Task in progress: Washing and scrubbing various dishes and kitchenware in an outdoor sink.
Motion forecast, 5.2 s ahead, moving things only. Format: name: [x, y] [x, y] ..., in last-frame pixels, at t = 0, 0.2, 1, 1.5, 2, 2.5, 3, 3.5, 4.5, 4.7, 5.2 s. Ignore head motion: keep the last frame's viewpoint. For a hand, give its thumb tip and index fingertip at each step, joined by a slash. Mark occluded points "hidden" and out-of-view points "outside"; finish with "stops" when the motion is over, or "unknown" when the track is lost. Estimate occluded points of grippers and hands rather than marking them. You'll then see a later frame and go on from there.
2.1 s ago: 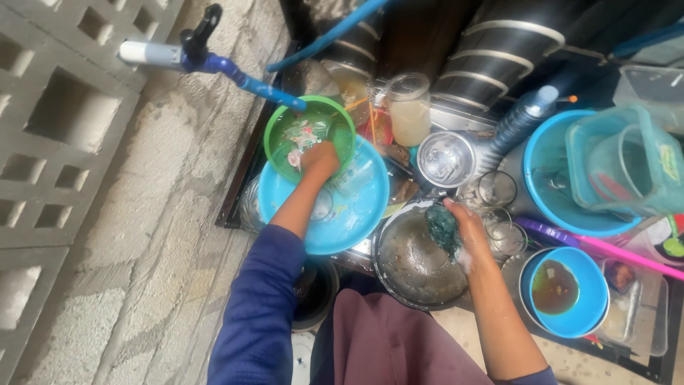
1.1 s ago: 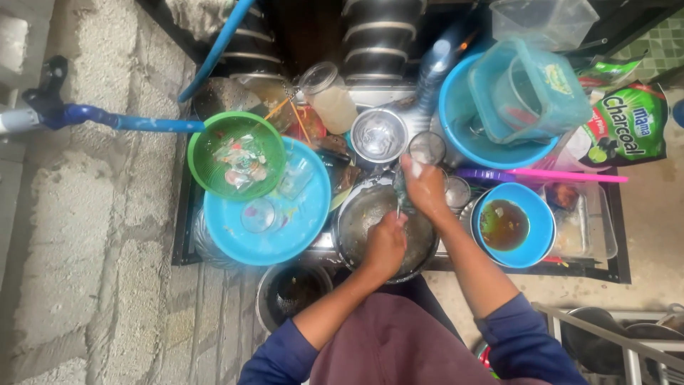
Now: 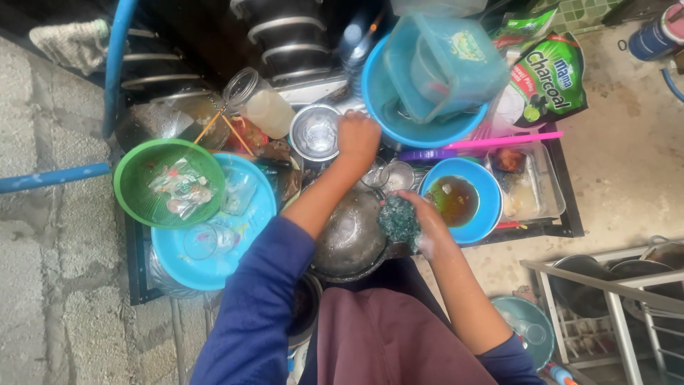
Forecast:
dark green scouring pad: [399, 220] [419, 216] [497, 186] [529, 166] [372, 153] [339, 180] [323, 172] [297, 181] hidden hidden [481, 196]
round purple lid: [425, 155] [425, 155] [427, 157] [429, 156] [363, 186] [328, 200] [289, 185] [291, 181] [331, 226] [333, 227] [317, 255]
pink rectangular lid: [504, 141] [504, 141] [504, 141] [504, 141] [504, 141] [504, 141] [504, 141] [504, 141] [486, 148] [489, 148] [467, 151]
left hand: [367, 132]/[366, 130] [404, 155]/[404, 149] [413, 165]/[414, 159] [409, 170]/[405, 152] [368, 186]/[371, 175] [314, 191]/[323, 184] [254, 178]/[267, 173] [286, 182]/[293, 172] [322, 222]/[305, 209] [324, 222]/[304, 206] [427, 201]/[434, 156]
right hand: [401, 192]/[393, 194] [429, 190]/[418, 189] [488, 196]/[513, 176] [517, 165]/[529, 162] [359, 157]/[361, 142] [325, 170]/[322, 153] [303, 171]/[312, 160] [288, 185]/[295, 169] [490, 167]/[497, 142] [496, 153]/[500, 151] [479, 176]/[478, 159]

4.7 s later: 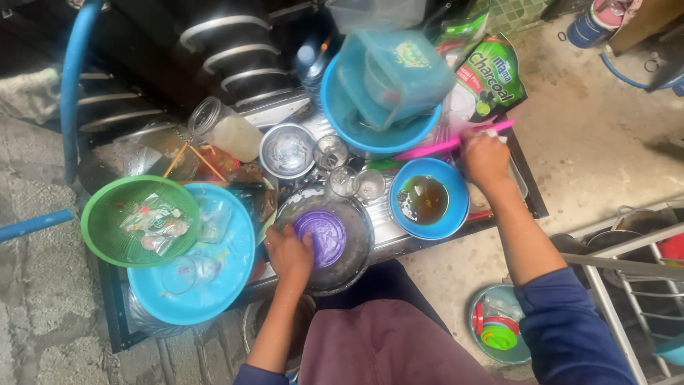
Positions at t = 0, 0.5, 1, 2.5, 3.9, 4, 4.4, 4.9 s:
dark green scouring pad: hidden [447, 188] [234, 245] [246, 195] [252, 250] [258, 215] [198, 235] [311, 217]
pink rectangular lid: [454, 140] [432, 141] [303, 167] [326, 197] [251, 195] [256, 204] [263, 207] [298, 215]
left hand: [309, 235]/[287, 223] [402, 197]/[400, 152] [289, 220]/[300, 200] [290, 228]/[281, 202] [215, 228]/[223, 210] [229, 237]/[233, 219] [262, 240]/[268, 239] [280, 241]/[261, 226]
right hand: [461, 144]/[464, 142] [445, 165]/[441, 149] [284, 223]/[281, 192] [271, 189]/[268, 157] [275, 235]/[266, 212] [284, 193]/[282, 170] [237, 221]/[216, 197] [322, 209]/[334, 189]

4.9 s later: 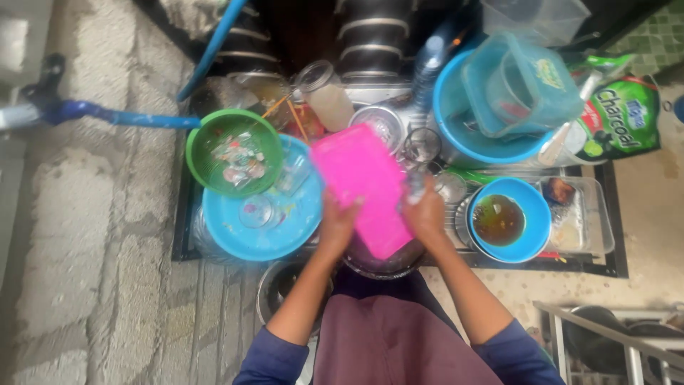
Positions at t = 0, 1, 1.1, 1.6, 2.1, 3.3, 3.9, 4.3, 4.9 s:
dark green scouring pad: [415, 184] [478, 204] [454, 198] [327, 198] [334, 177] [578, 186] [504, 189] hidden hidden
pink rectangular lid: [366, 187] [388, 123] [383, 123] [379, 109] stops
clear glass mug: [258, 211] [258, 211] [258, 211] [258, 211] [258, 211] [259, 118] [241, 134] [238, 148] [236, 139]
left hand: [360, 199]/[346, 180] [367, 154]/[345, 133] [356, 152]/[335, 124] [116, 46]/[64, 41] [287, 214]/[244, 182] [225, 108]/[256, 101] [252, 142]/[241, 112] [221, 127]/[240, 120] [218, 128]/[240, 118]
right hand: [404, 186]/[421, 172] [466, 201]/[472, 195] [446, 195]/[461, 187] [337, 199]/[340, 188] [352, 177]/[354, 171] [557, 179]/[568, 181] [243, 130]/[227, 92] [245, 164]/[241, 152] [229, 146]/[229, 141]

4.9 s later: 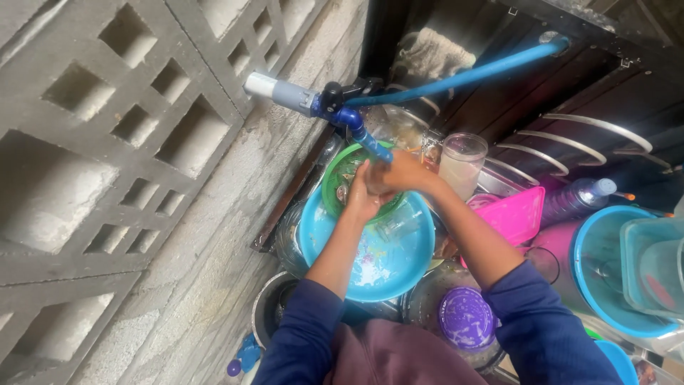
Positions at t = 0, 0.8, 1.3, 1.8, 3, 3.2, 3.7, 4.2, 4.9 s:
clear glass mug: [377, 180] [374, 178] [407, 168] [379, 178] [366, 192] [382, 186] [392, 178] [383, 189] [412, 186]
left hand: [366, 161]/[386, 161] [393, 185]/[373, 150] [403, 195]/[391, 154] [402, 199]/[376, 165] [372, 226]/[348, 169] [375, 219]/[365, 165] [390, 176]/[389, 160] [374, 168]/[390, 174] [395, 172]/[397, 170]
right hand: [372, 186]/[371, 179] [367, 176]/[372, 173] [417, 139]/[412, 159] [379, 159]/[383, 156] [380, 141]/[368, 149] [392, 135]/[377, 146] [402, 156]/[403, 165] [378, 184]/[387, 180] [428, 158]/[420, 167]

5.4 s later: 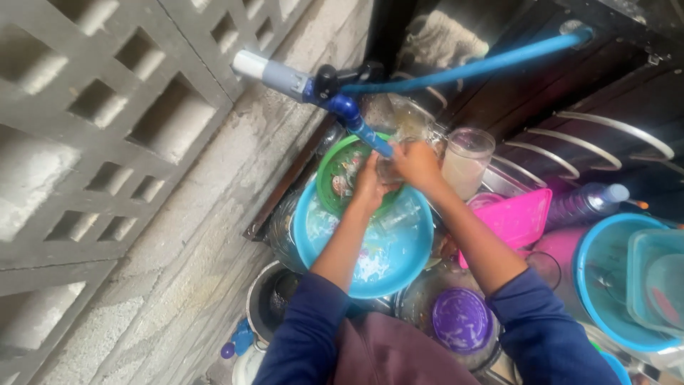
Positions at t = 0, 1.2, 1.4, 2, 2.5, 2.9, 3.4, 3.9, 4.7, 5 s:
clear glass mug: [391, 168] [398, 165] [388, 182] [394, 176] [398, 164] [475, 177] [490, 225] [480, 242] [480, 254] [480, 252]
small clear drinking glass: [399, 215] [399, 215] [399, 215] [399, 215] [403, 192] [406, 175] [450, 153] [429, 164] [425, 169] [414, 167]
left hand: [372, 152]/[388, 155] [381, 149]/[395, 153] [381, 155]/[394, 163] [386, 153]/[402, 158] [402, 221]/[405, 198] [382, 156]/[401, 155] [440, 165]/[426, 139] [418, 167]/[394, 138] [417, 168]/[393, 135] [411, 175]/[382, 146]
right hand: [391, 148]/[400, 151] [413, 142]/[415, 153] [381, 202]/[383, 194] [407, 140]/[417, 143] [398, 151]/[400, 143] [503, 165]/[480, 160] [516, 210]/[491, 206] [499, 221]/[478, 223] [499, 233]/[485, 228] [497, 235]/[485, 231]

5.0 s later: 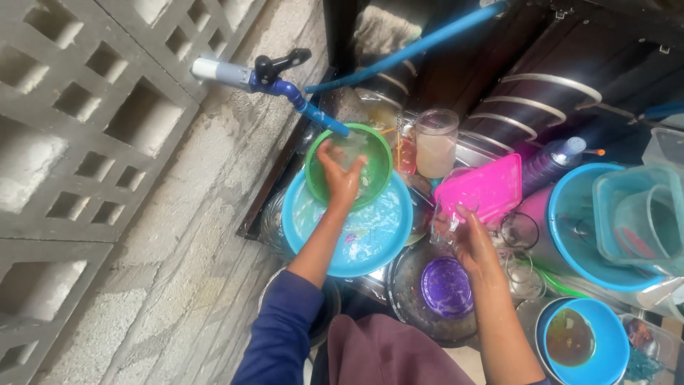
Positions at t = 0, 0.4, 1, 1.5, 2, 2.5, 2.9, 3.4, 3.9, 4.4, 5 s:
clear glass mug: [449, 227] [449, 226] [451, 220] [452, 225] [453, 221] [446, 218] [366, 156] [369, 134] [456, 188] [470, 208] [446, 208]
small clear drinking glass: [348, 151] [369, 147] [383, 137] [373, 141] [363, 129] [366, 142] [331, 165] [304, 183] [383, 122] [361, 146] [384, 145]
left hand: [370, 163]/[339, 139] [359, 141]/[368, 137] [390, 157]/[375, 116] [382, 150]/[362, 109] [378, 149]/[358, 107] [347, 126]/[379, 125] [342, 173]/[315, 144] [311, 182]/[292, 161] [403, 149]/[380, 110] [376, 152]/[339, 127] [373, 134]/[381, 134]
right hand: [461, 208]/[451, 206] [461, 205]/[448, 206] [482, 201]/[452, 200] [472, 200]/[448, 202] [472, 201]/[447, 205] [468, 194]/[444, 198] [356, 173]/[377, 134] [395, 119]/[365, 115] [486, 172]/[443, 170] [499, 194]/[463, 194] [473, 185]/[442, 188]

